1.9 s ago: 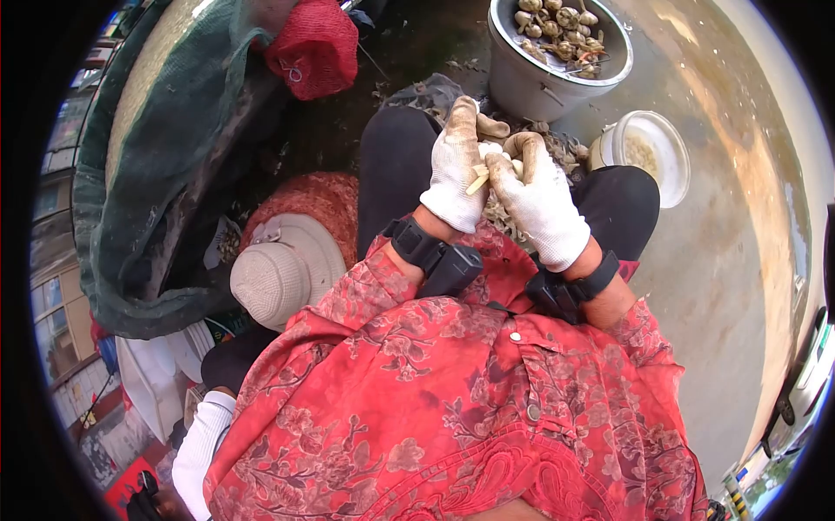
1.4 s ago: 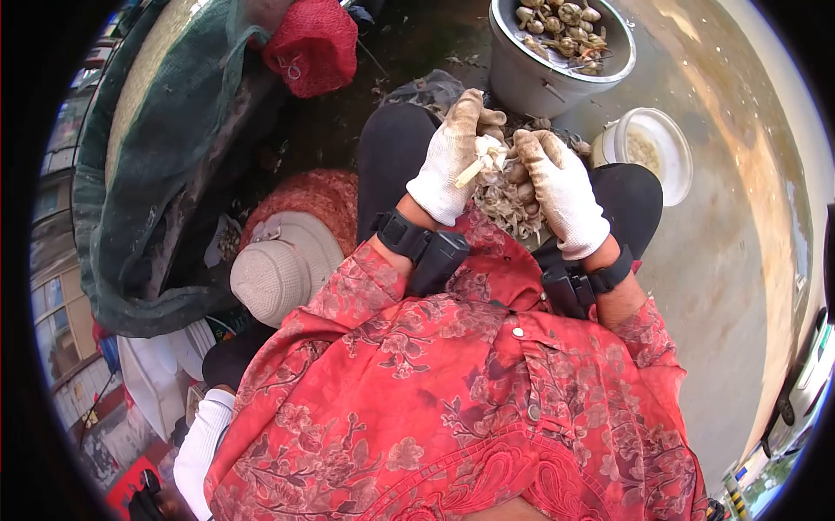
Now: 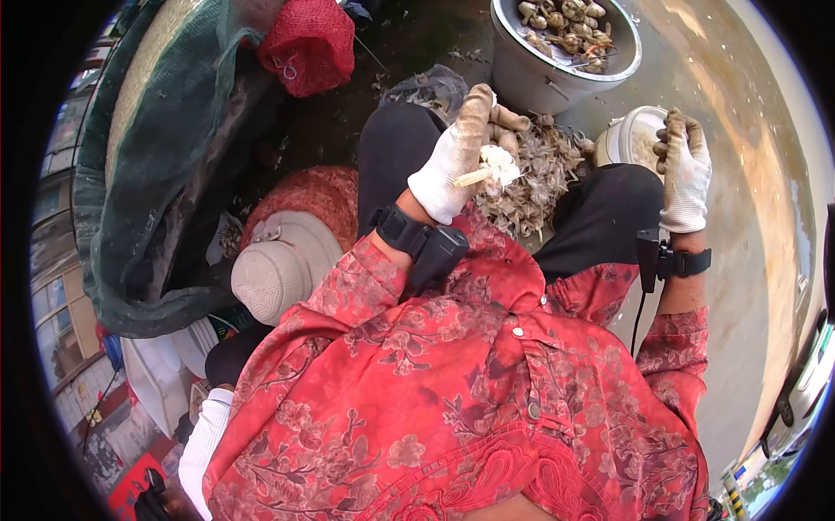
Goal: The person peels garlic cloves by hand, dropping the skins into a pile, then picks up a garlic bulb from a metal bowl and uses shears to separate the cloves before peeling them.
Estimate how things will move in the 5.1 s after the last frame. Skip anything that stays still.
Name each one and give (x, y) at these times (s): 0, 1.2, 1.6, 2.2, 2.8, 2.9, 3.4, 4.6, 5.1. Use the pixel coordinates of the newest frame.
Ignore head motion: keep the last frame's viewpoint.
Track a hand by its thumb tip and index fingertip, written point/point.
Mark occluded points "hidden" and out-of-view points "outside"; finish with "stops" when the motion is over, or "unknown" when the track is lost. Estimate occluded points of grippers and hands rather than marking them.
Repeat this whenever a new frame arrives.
partly peeled garlic bulb: (498, 165) (521, 163) (512, 171) (510, 171) (497, 181) (494, 182) (503, 150) (543, 63) (571, 33)
left hand: (477, 94)/(518, 127) (520, 135)/(533, 134) (530, 140)/(535, 135) (524, 129)/(537, 127) (493, 106)/(506, 123) (488, 102)/(506, 121) (495, 83)/(525, 103) (534, 47)/(548, 54) (572, 38)/(568, 43)
right hand: (672, 113)/(665, 120) (538, 148)/(528, 153) (523, 178)/(523, 162) (528, 154)/(517, 159) (487, 161)/(482, 150) (487, 157)/(480, 149) (546, 133)/(516, 135) (553, 63)/(547, 59) (578, 28)/(572, 32)

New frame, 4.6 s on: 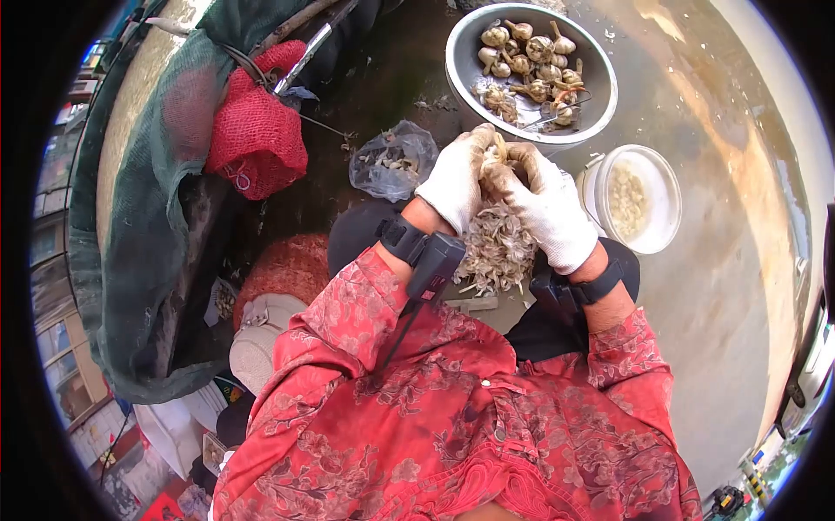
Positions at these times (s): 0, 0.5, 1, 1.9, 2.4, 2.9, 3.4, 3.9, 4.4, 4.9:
partly peeled garlic bulb: (494, 158) (529, 105) (525, 103) (527, 105) (513, 88) (518, 88) (519, 89) (505, 95) (510, 91) (502, 86)
left hand: (486, 131)/(503, 136) (529, 116)/(526, 115) (523, 131)/(524, 112) (524, 123)/(519, 103) (511, 99)/(512, 91) (523, 88)/(526, 94) (512, 81)/(516, 89) (496, 85)/(507, 93) (499, 80)/(509, 88) (487, 81)/(509, 95)
right hand: (500, 171)/(497, 157) (536, 100)/(531, 100) (528, 98)/(522, 93) (530, 90)/(521, 93) (535, 79)/(516, 84) (531, 81)/(521, 89) (530, 83)/(519, 85) (517, 93)/(510, 92) (520, 92)/(509, 101) (507, 94)/(504, 101)

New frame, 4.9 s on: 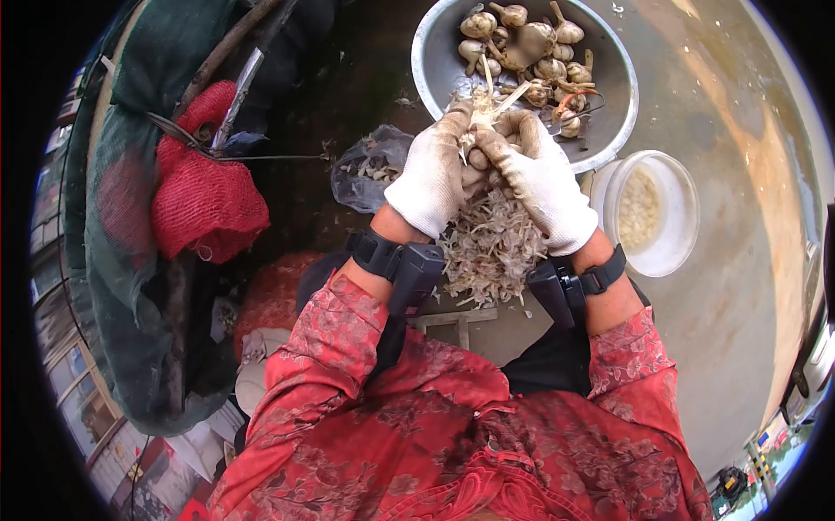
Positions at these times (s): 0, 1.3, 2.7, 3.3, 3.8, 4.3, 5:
partly peeled garlic bulb: (483, 113) (500, 134) (510, 131) (499, 133) (493, 131) (488, 148) hidden
left hand: (462, 106)/(494, 125) (489, 123)/(498, 115) (502, 135)/(506, 123) (495, 127)/(500, 119) (490, 111)/(527, 122) (500, 149)/(505, 150) (548, 242)/(530, 238)
right hand: (489, 132)/(487, 134) (510, 120)/(506, 125) (535, 123)/(516, 117) (540, 123)/(518, 117) (552, 112)/(520, 117) (622, 117)/(601, 122) (572, 136)/(572, 124)

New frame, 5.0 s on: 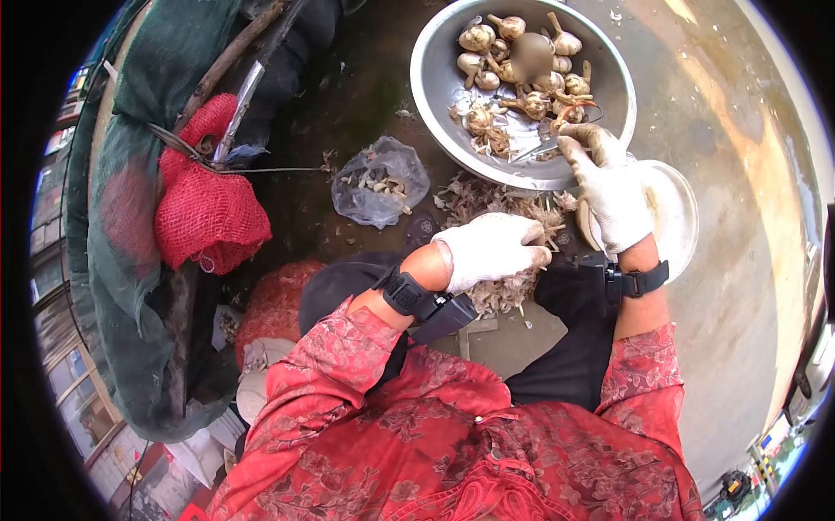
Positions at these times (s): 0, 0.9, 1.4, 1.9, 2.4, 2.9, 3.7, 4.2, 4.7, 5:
whole garlic bulb with stalk: (534, 106) (534, 106) (526, 99) (515, 116) (488, 154) (462, 152) (493, 167) (491, 180) (471, 158) (445, 143)
orange-handled shears: (565, 122) hidden hidden (565, 181) (540, 227) (537, 221) (536, 237) (529, 239) stops
left hand: (546, 256)/(528, 252) (540, 227)/(527, 226) (542, 224)/(528, 224) (496, 132)/(507, 122) (469, 137)/(489, 126) (433, 112)/(469, 129) (479, 136)/(500, 153) (475, 133)/(499, 154) (448, 118)/(474, 128) (425, 107)/(454, 122)
right hand: (569, 151)/(569, 138) (536, 116)/(546, 99) (536, 124)/(543, 101) (518, 133)/(531, 110) (549, 159)/(530, 170) (507, 163)/(502, 167) (500, 171)/(488, 162) (496, 173)/(483, 167) (462, 220)/(464, 205) (466, 236)/(476, 218)

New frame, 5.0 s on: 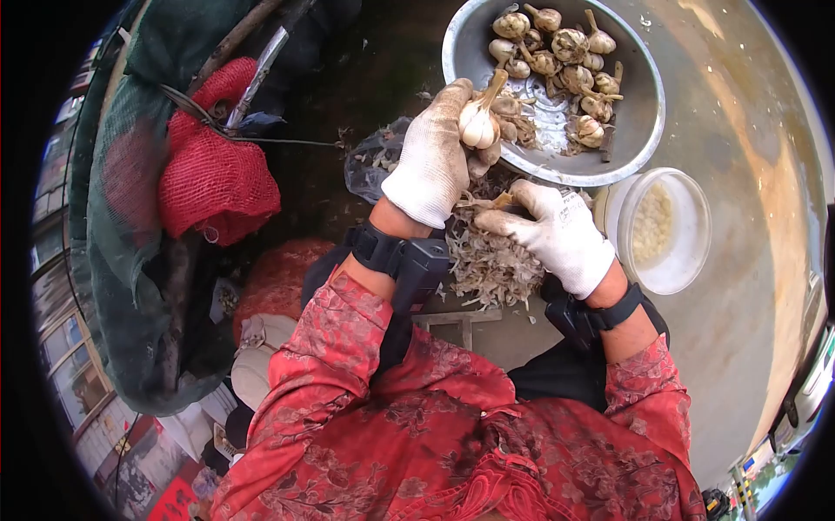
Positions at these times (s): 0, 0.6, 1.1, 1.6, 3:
whole garlic bulb with stalk: (479, 125) (496, 152) (508, 167) (516, 159) (509, 168)
left hand: (461, 86)/(489, 105) (489, 107)/(510, 116) (510, 120)/(524, 144) (521, 125)/(531, 119) (508, 112)/(535, 145)
right hand: (492, 224)/(503, 206) (530, 162)/(517, 158) (525, 167)/(500, 175) (535, 161)/(516, 183) (529, 160)/(505, 164)

